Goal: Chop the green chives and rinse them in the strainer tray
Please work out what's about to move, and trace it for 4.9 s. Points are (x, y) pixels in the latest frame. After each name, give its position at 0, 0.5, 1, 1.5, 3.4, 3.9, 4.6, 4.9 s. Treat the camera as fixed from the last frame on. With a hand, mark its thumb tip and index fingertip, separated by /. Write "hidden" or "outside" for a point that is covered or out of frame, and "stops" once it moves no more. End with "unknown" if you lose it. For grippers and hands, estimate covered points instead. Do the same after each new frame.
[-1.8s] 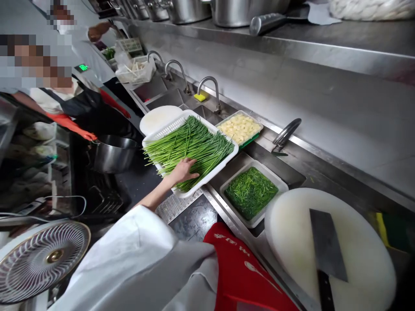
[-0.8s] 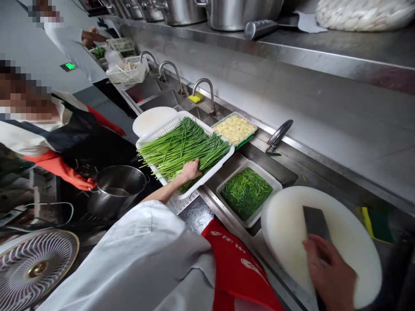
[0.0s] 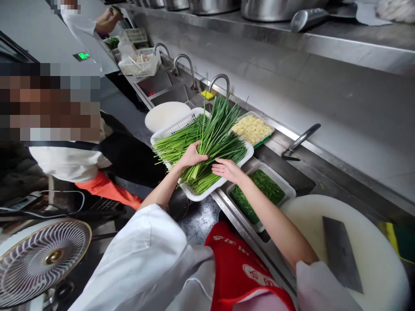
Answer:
bunch of green chives: (213, 136) (212, 120) (321, 184) (369, 249) (414, 267) (370, 241) (345, 239) (322, 226)
left hand: (208, 157)/(209, 148) (216, 152)/(209, 138) (359, 251)/(329, 225) (392, 298)/(364, 274) (316, 170)/(312, 162) (302, 183)/(302, 179) (358, 266)/(350, 256) unknown
right hand: (215, 160)/(214, 161) (199, 144)/(203, 134) (330, 254)/(338, 205) (357, 288)/(358, 258) (360, 261)/(360, 257) (336, 240)/(336, 240) unknown

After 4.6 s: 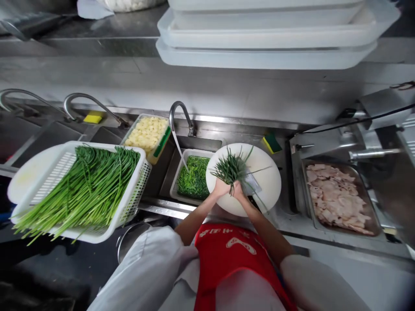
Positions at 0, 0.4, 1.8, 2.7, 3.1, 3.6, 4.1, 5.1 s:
bunch of green chives: (230, 171) (224, 171) (211, 182) (229, 182) stops
black-handled cleaver: (250, 184) (250, 184) (250, 176) (265, 179) (265, 180) (263, 183) (261, 183) (264, 182)

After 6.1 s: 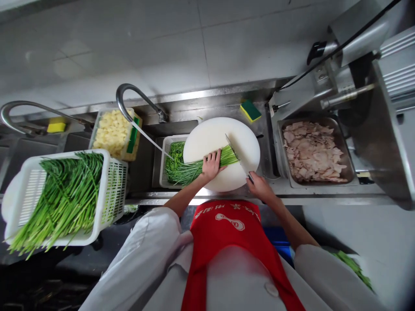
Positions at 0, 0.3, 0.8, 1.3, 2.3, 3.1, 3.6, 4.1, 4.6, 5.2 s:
bunch of green chives: (204, 166) (204, 166) (203, 166) (203, 167) (201, 167) (198, 168) (198, 169) (198, 170) (197, 170) (188, 161)
black-handled cleaver: (237, 155) (236, 155) (231, 149) (227, 151) (222, 143) (217, 143) (217, 142) (215, 146) (213, 142) (237, 132)
left hand: (226, 163)/(220, 149) (225, 162)/(220, 150) (226, 162)/(219, 151) (225, 163)/(218, 151) (221, 165)/(214, 151) (220, 164)/(216, 152) (221, 164)/(215, 152) (220, 163)/(215, 152) (220, 162)/(215, 152) (209, 151)/(202, 142)
right hand: (247, 179)/(247, 178) (246, 179)/(246, 178) (241, 171)/(243, 171) (237, 171)/(239, 172) (232, 159)/(234, 160) (226, 160)/(228, 161) (228, 159)/(230, 159) (226, 163)/(228, 164) (224, 160)/(226, 160) (248, 148)/(252, 147)

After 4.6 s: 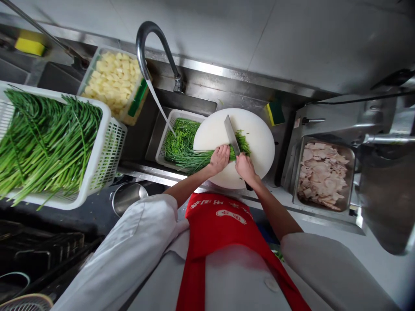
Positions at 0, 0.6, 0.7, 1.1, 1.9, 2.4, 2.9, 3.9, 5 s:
bunch of green chives: (204, 159) (196, 146) stops
black-handled cleaver: (231, 136) (261, 134) (261, 136) (249, 142) (269, 169) (249, 163) (204, 177) (76, 190) (181, 254)
trimmed chive ends: (242, 143) (242, 143) (242, 143) (242, 143) (249, 162) (252, 162) (199, 183) (56, 180) (33, 209)
left hand: (231, 158)/(228, 147) (224, 144)/(219, 131) (225, 146)/(220, 130) (229, 149)/(224, 129) (251, 166)/(246, 151) (260, 171)/(255, 158) (215, 188)/(207, 174) (49, 167)/(57, 166) unknown
right hand: (238, 158)/(238, 158) (268, 154)/(269, 154) (268, 157)/(269, 156) (259, 162)/(260, 160) (265, 185)/(266, 190) (245, 183)/(245, 186) (208, 207)/(216, 209) (77, 200)/(87, 196) (174, 276)/(173, 275)

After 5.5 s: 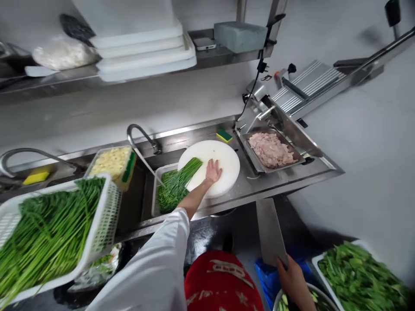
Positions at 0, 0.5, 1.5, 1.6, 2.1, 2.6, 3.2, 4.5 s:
bunch of green chives: (183, 177) (183, 177) (183, 177) (183, 177) (185, 174) (192, 175) stops
black-handled cleaver: (270, 231) (245, 179) (127, 292) (155, 270) (224, 176) (213, 154) (214, 155) (202, 151)
left hand: (221, 167)/(217, 160) (216, 167)/(214, 163) (44, 286)/(51, 286) (48, 294)/(54, 299) (182, 174)/(178, 167) (210, 162)/(202, 158) (204, 160)/(204, 160) (205, 162)/(195, 157)
right hand: (274, 254)/(276, 258) (247, 193)/(252, 198) (148, 298)/(150, 300) (169, 284)/(172, 286) (232, 189)/(234, 192) (226, 163)/(226, 165) (225, 164)/(227, 166) (213, 160)/(215, 161)

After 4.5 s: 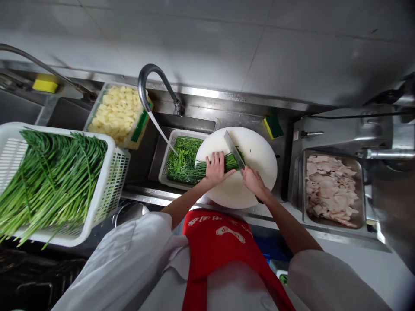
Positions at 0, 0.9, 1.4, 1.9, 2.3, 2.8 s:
bunch of green chives: (213, 168) (209, 170) (204, 171) (201, 172) (200, 174) (200, 177)
black-handled cleaver: (235, 150) (231, 154) (222, 158) (216, 165) (219, 165) (209, 166)
left hand: (232, 169)/(222, 153) (224, 176)/(213, 158) (218, 175)/(213, 162) (212, 177)/(208, 164) (214, 180)/(204, 164) (208, 180)/(205, 168)
right hand: (243, 172)/(244, 172) (238, 177)/(239, 177) (231, 179)/(232, 180) (225, 187)/(226, 187) (229, 186)/(231, 186) (221, 185)/(223, 185)

